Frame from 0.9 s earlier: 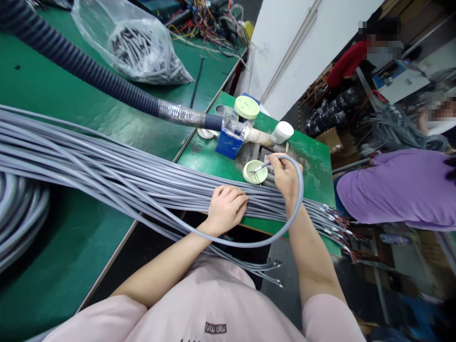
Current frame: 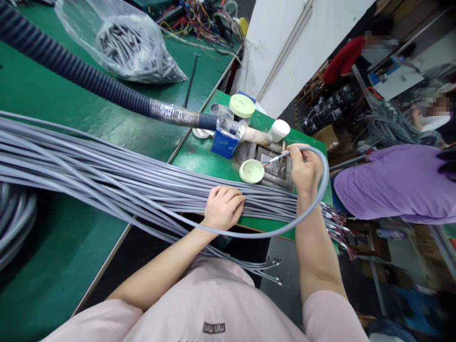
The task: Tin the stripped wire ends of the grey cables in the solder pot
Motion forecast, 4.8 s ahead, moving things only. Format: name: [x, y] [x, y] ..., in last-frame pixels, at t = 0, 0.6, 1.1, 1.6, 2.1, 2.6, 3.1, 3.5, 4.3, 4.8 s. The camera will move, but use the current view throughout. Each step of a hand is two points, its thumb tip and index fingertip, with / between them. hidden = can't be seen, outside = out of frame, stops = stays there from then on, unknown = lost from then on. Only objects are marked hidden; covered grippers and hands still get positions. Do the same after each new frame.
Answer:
grey cable with stripped wire ends: [256, 236] [260, 211] [258, 210] [287, 263] [263, 310] [263, 312] [265, 312] [265, 304] stops
left hand: [243, 201]/[246, 199] [242, 201]/[246, 199] [242, 200]/[246, 198] [281, 299]/[290, 299] [279, 239]/[278, 248] [274, 237]/[277, 247] [277, 240]/[273, 251] [281, 243]/[283, 253] [280, 242]/[264, 262] [277, 236]/[266, 254]
right hand: [293, 146]/[286, 150] [292, 142]/[288, 148] [290, 143]/[287, 148] [314, 200]/[311, 192] [280, 274]/[269, 270] [279, 278]/[270, 275] [282, 283]/[272, 279] [271, 257]/[257, 263] [271, 245]/[259, 260] [269, 241]/[260, 258]

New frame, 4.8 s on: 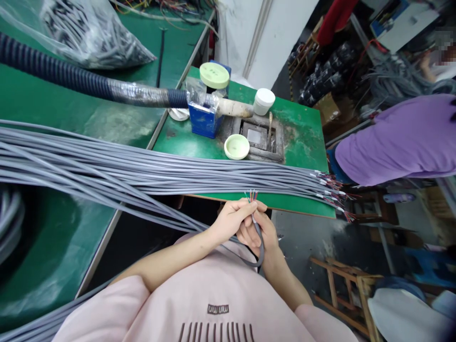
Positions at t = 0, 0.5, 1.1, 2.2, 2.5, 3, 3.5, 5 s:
grey cable with stripped wire ends: [253, 264] [254, 263] [254, 262] [253, 260] [252, 261] [253, 260] [254, 254] [244, 213]
left hand: [259, 202]/[253, 221] [256, 201]/[255, 203] [253, 196]/[250, 195] [255, 195]/[250, 195] [255, 195]/[250, 194] [255, 194]/[248, 194] [255, 207]/[256, 206] [234, 180]/[235, 179]
right hand: [254, 209]/[247, 226] [255, 209]/[248, 224] [254, 207]/[247, 219] [251, 204]/[243, 217] [251, 204]/[243, 217] [255, 201]/[248, 213] [259, 197]/[255, 203] [238, 146]/[240, 152]

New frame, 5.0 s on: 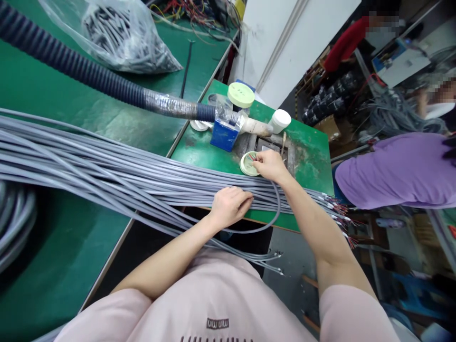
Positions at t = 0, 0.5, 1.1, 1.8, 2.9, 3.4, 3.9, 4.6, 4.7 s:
grey cable with stripped wire ends: [255, 231] [258, 226] [260, 226] [262, 235] [278, 270] [275, 274] [267, 267] hidden hidden
grey cable with stripped wire ends: hidden hidden hidden hidden hidden hidden hidden [295, 247] [306, 266]
left hand: [252, 199]/[252, 197] [251, 199]/[252, 198] [251, 199]/[252, 197] [253, 201]/[253, 198] [275, 222]/[263, 224] [277, 223]/[263, 227] [269, 221]/[271, 212] [277, 246]/[273, 244] [283, 248]/[280, 243]
right hand: [255, 163]/[256, 169] [269, 155]/[271, 160] [277, 154]/[277, 158] [278, 181]/[276, 167] [274, 227]/[259, 198] [275, 229]/[261, 203] [308, 271]/[313, 268] [370, 251]/[351, 240] [353, 249]/[335, 239]

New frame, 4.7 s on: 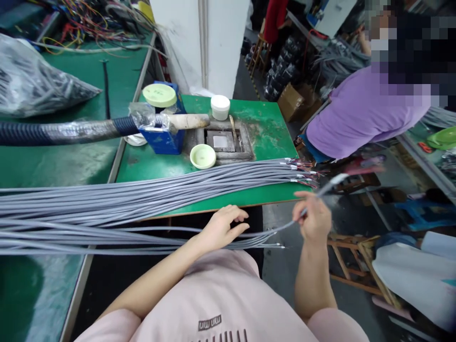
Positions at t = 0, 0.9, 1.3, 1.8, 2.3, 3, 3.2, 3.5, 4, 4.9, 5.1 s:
grey cable with stripped wire ends: [274, 231] [236, 259] [237, 262] [237, 263] [237, 262] [236, 263] [236, 263] [235, 262] [234, 259] [232, 253] [232, 253]
left hand: [248, 223]/[247, 219] [241, 208]/[232, 216] [220, 192]/[223, 195] [226, 205]/[225, 206] [224, 205]/[222, 208] [222, 210]/[221, 209] [222, 212]/[221, 213] [221, 208]/[219, 212] [229, 207]/[225, 208] [231, 205]/[230, 211] [232, 205]/[232, 210]
right hand: [307, 198]/[294, 195] [235, 218]/[234, 226] [238, 223]/[234, 231] [239, 222]/[235, 231] [236, 224]/[233, 233] [233, 225]/[232, 235] [233, 225]/[232, 235] [232, 226]/[232, 236] [226, 222]/[229, 200] [228, 215]/[235, 217] [236, 204]/[238, 208]

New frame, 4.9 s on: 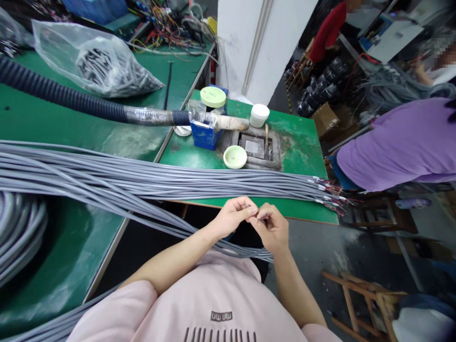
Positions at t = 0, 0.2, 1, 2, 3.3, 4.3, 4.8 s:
grey cable with stripped wire ends: [251, 255] [251, 255] [245, 232] [248, 221] [255, 220] stops
left hand: [259, 208]/[254, 214] [262, 208]/[257, 213] [251, 200]/[246, 205] [230, 188]/[227, 192] stops
right hand: [252, 217]/[258, 221] [262, 209]/[263, 213] [256, 187]/[254, 191] [232, 154]/[235, 156] [259, 145]/[263, 149] stops

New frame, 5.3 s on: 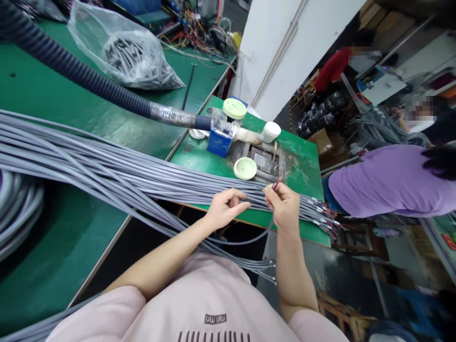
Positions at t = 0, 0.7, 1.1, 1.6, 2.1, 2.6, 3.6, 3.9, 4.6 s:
grey cable with stripped wire ends: [249, 241] [250, 252] [249, 254] [250, 242] [252, 246] [250, 240] [262, 259] [279, 279] [250, 232]
left hand: [250, 203]/[244, 200] [249, 200]/[241, 206] [254, 211]/[260, 213] [261, 221]/[260, 222] [267, 220]/[265, 223] [262, 219]/[258, 221] [248, 196]/[250, 196] [253, 202]/[255, 203] [233, 194]/[233, 183]
right hand: [266, 187]/[264, 192] [252, 224]/[245, 229] [256, 219]/[248, 228] [262, 204]/[258, 208] [276, 195]/[268, 207] [287, 198]/[280, 205] [256, 224]/[252, 216] [273, 218]/[268, 205] [264, 148]/[258, 152]

